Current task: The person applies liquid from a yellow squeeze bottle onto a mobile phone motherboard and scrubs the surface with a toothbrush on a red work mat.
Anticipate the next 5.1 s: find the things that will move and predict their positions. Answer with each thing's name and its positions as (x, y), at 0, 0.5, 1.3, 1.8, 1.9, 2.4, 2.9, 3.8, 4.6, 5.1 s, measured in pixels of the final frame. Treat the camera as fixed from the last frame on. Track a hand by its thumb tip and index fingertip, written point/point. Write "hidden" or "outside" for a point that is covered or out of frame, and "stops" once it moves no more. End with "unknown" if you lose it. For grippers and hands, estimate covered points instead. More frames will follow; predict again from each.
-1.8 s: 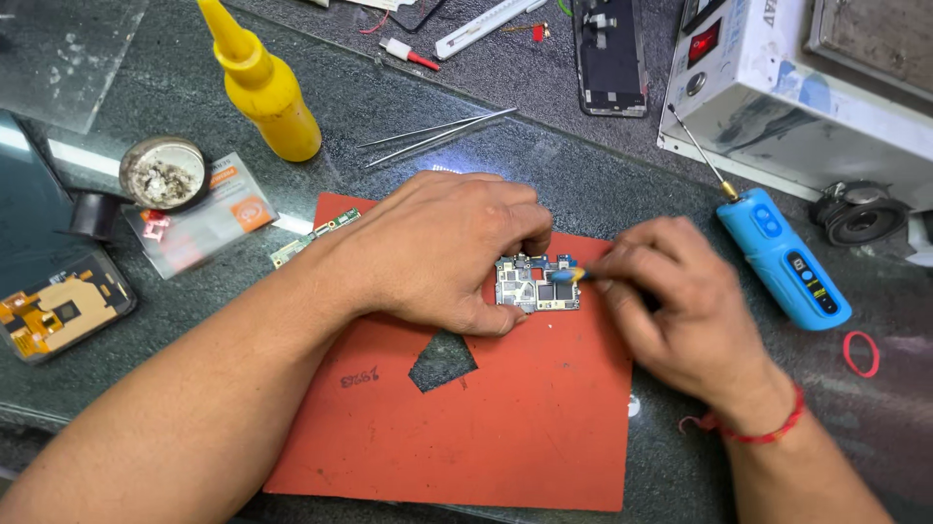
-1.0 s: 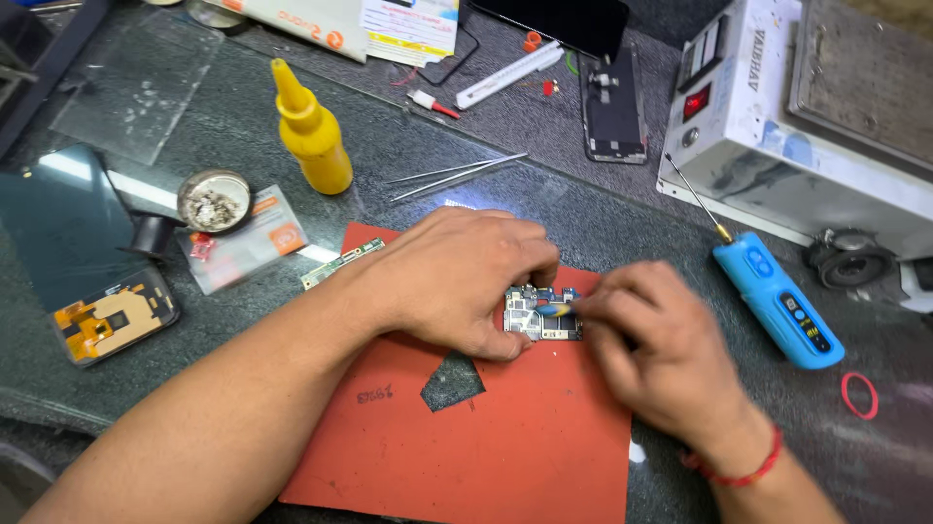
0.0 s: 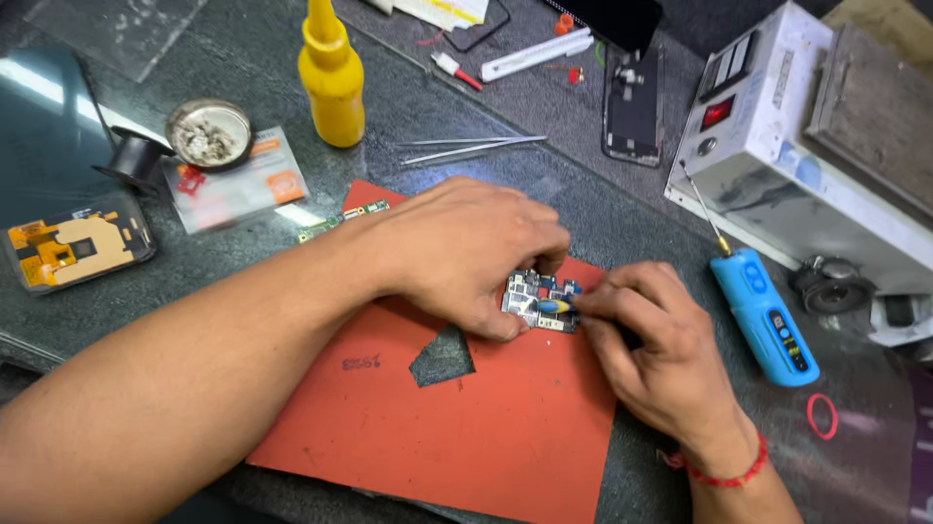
blue and yellow toothbrush: (563, 306) (580, 318) (560, 289) (586, 312) (585, 302) (543, 296) (550, 318) (563, 300) (562, 325) (562, 334)
blue and silver phone motherboard: (541, 301) (541, 298) (539, 298) (543, 303) (544, 305) (540, 306) (547, 323) (545, 314) (543, 322) (546, 325)
left hand: (506, 328)/(531, 271) (508, 326)/(530, 267) (510, 327)/(529, 267) (506, 331)/(520, 263) (509, 335)/(516, 263) (511, 331)/(524, 269) (514, 321)/(572, 276) (514, 358)/(598, 269) (507, 365)/(559, 285) (512, 373)/(560, 288)
right hand: (591, 318)/(586, 304) (608, 325)/(600, 312) (595, 308)/(587, 297) (613, 322)/(607, 308) (609, 310)/(606, 300) (580, 315)/(576, 303) (581, 332)/(575, 318) (593, 314)/(585, 297) (587, 335)/(580, 317) (594, 345)/(584, 324)

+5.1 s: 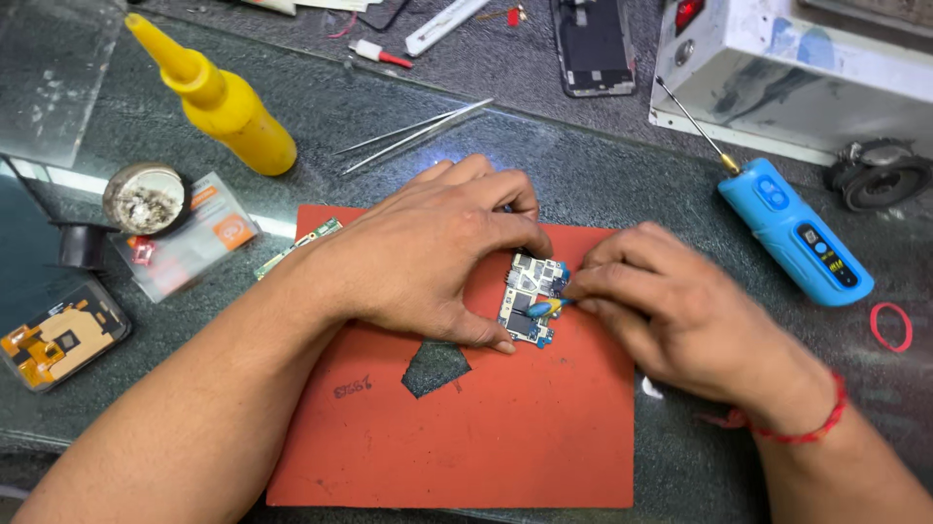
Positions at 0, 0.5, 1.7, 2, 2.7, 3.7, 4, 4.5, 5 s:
blue and yellow toothbrush: (554, 304) (570, 292) (562, 278) (533, 287) (526, 274) (541, 269) (559, 257) (548, 259) (565, 289)
left hand: (505, 356)/(543, 256) (498, 355)/(538, 258) (509, 338)/(540, 248) (515, 334)/(539, 233) (521, 334)/(550, 222) (507, 348)/(548, 223) (503, 351)/(543, 228) (512, 343)/(541, 228) (517, 353)/(543, 239)
right hand: (592, 310)/(574, 290) (604, 298)/(586, 282) (606, 291)/(587, 271) (590, 302)/(556, 278) (581, 290)/(545, 258) (592, 281)/(563, 264) (594, 268)/(577, 254) (584, 268)/(572, 257) (598, 275)/(592, 274)

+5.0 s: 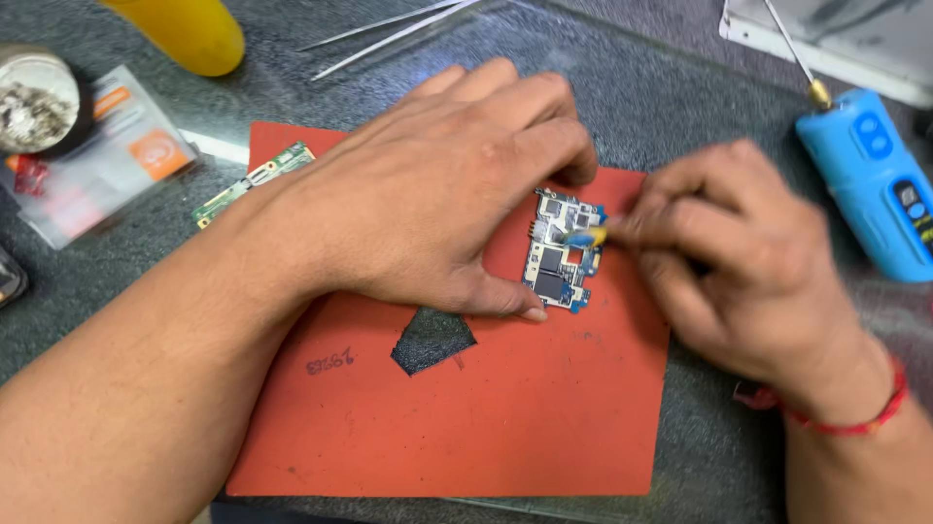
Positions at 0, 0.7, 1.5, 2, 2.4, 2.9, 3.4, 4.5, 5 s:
blue and yellow toothbrush: (598, 236) (565, 222) (554, 223) (596, 184) (583, 199) (599, 189) (610, 209) (603, 220) (602, 187)
blue and silver phone motherboard: (564, 250) (559, 235) (551, 231) (559, 240) (550, 241) (559, 235) (559, 245) (552, 229) (554, 230)
left hand: (536, 310)/(577, 171) (530, 296)/(541, 169) (525, 292)/(529, 163) (526, 295)/(548, 150) (522, 305)/(534, 168) (530, 303)/(548, 164) (528, 306)/(549, 164) (528, 292)/(537, 161) (517, 297)/(536, 164)
right hand: (640, 220)/(635, 218) (619, 229)/(603, 217) (606, 220)/(591, 210) (625, 188)/(610, 165) (615, 218)/(607, 199) (629, 214)/(619, 201) (638, 220)/(627, 205) (635, 219)/(630, 208) (626, 206)/(616, 195)

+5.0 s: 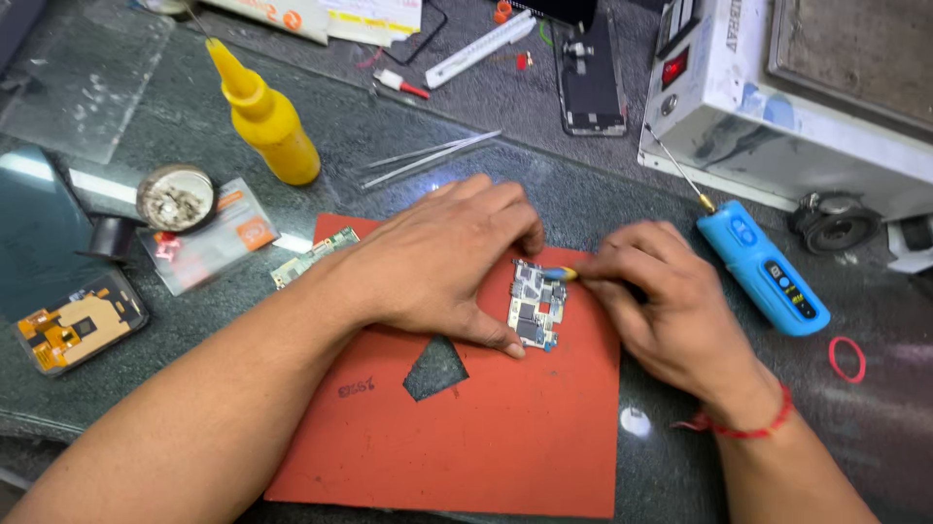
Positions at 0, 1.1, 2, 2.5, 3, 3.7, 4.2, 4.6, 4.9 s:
blue and yellow toothbrush: (570, 274) (543, 288) (516, 279) (575, 277) (562, 278) (534, 282) (532, 291) (539, 275) (529, 294)
left hand: (510, 356)/(521, 256) (522, 347)/(534, 246) (524, 354)/(536, 253) (519, 345)/(558, 252) (524, 355)/(514, 260) (525, 358)/(515, 255) (517, 353)/(523, 246) stops
right hand: (589, 288)/(580, 279) (576, 284)/(566, 276) (557, 297)/(550, 279) (596, 289)/(590, 276) (585, 284)/(582, 270) (562, 292)/(556, 277) (558, 300)/(551, 288) (568, 291)/(560, 277) (560, 303)/(554, 288)

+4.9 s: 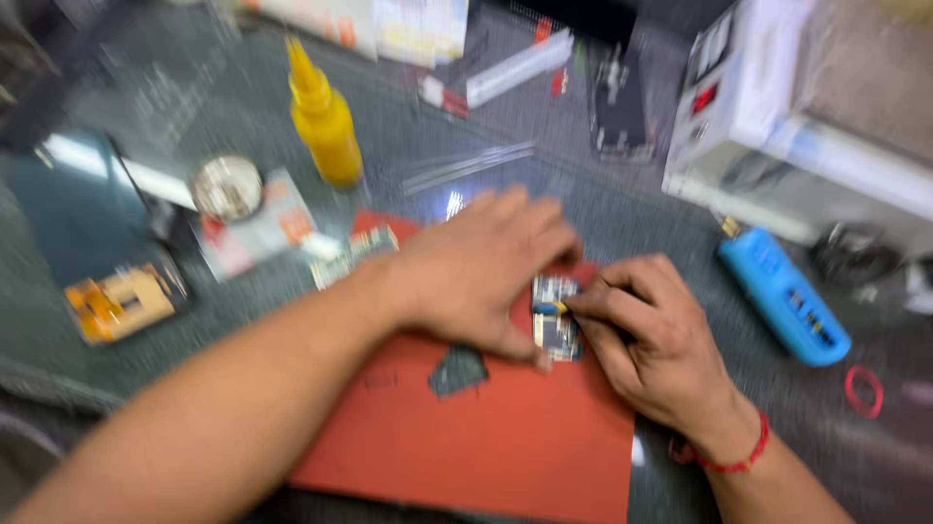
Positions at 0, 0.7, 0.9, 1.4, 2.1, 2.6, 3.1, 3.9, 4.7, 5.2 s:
blue and yellow toothbrush: (561, 307) (572, 292) (559, 318) (568, 302) (563, 309) (578, 312) (602, 310) (603, 284) (588, 286) (581, 314)
blue and silver phone motherboard: (555, 319) (563, 321) (560, 325) (562, 322) (571, 318) stops
right hand: (593, 318)/(588, 303) (597, 314)/(588, 303) (593, 321)/(587, 315) (594, 316)/(586, 302) (593, 324)/(588, 309) (607, 325)/(602, 316) (626, 316)/(620, 308) (623, 308)/(615, 298) (613, 308)/(605, 298) (621, 321)/(611, 310)

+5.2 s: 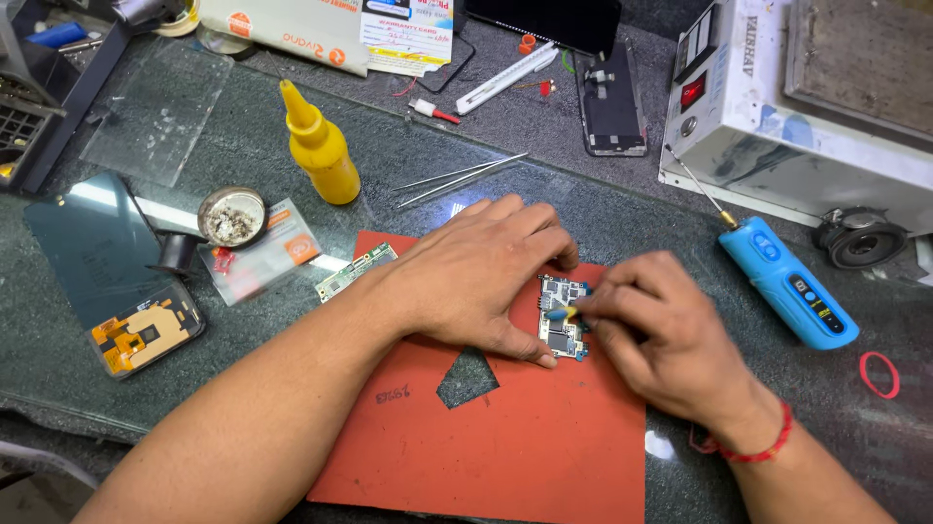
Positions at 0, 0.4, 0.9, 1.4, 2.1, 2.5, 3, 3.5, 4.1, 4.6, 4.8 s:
blue and yellow toothbrush: (571, 311) (585, 301) (544, 309) (566, 308) (600, 278) (599, 283) (592, 327) (584, 301) (593, 313) (613, 298) (614, 288)
blue and silver phone motherboard: (563, 317) (562, 321) (557, 317) (567, 316) (603, 301) (597, 328) (585, 330) (587, 329) (585, 332) (589, 331) (583, 318)
left hand: (547, 368)/(561, 268) (544, 372)/(560, 268) (543, 368)/(563, 264) (543, 358)/(551, 271) (587, 383)/(570, 257) (591, 358)/(579, 264) (547, 360)/(559, 293) (546, 362)/(554, 294) (548, 363)/(558, 295) (539, 354)/(578, 292) (535, 331)/(585, 274)
right hand: (610, 316)/(600, 306) (605, 313)/(597, 301) (583, 319)/(570, 302) (597, 316)/(592, 307) (623, 293)/(617, 278) (617, 292)/(615, 278) (617, 331)/(616, 324) (610, 329)/(601, 319) (610, 318)/(607, 311) (637, 297)/(635, 289) (633, 293)/(632, 278)

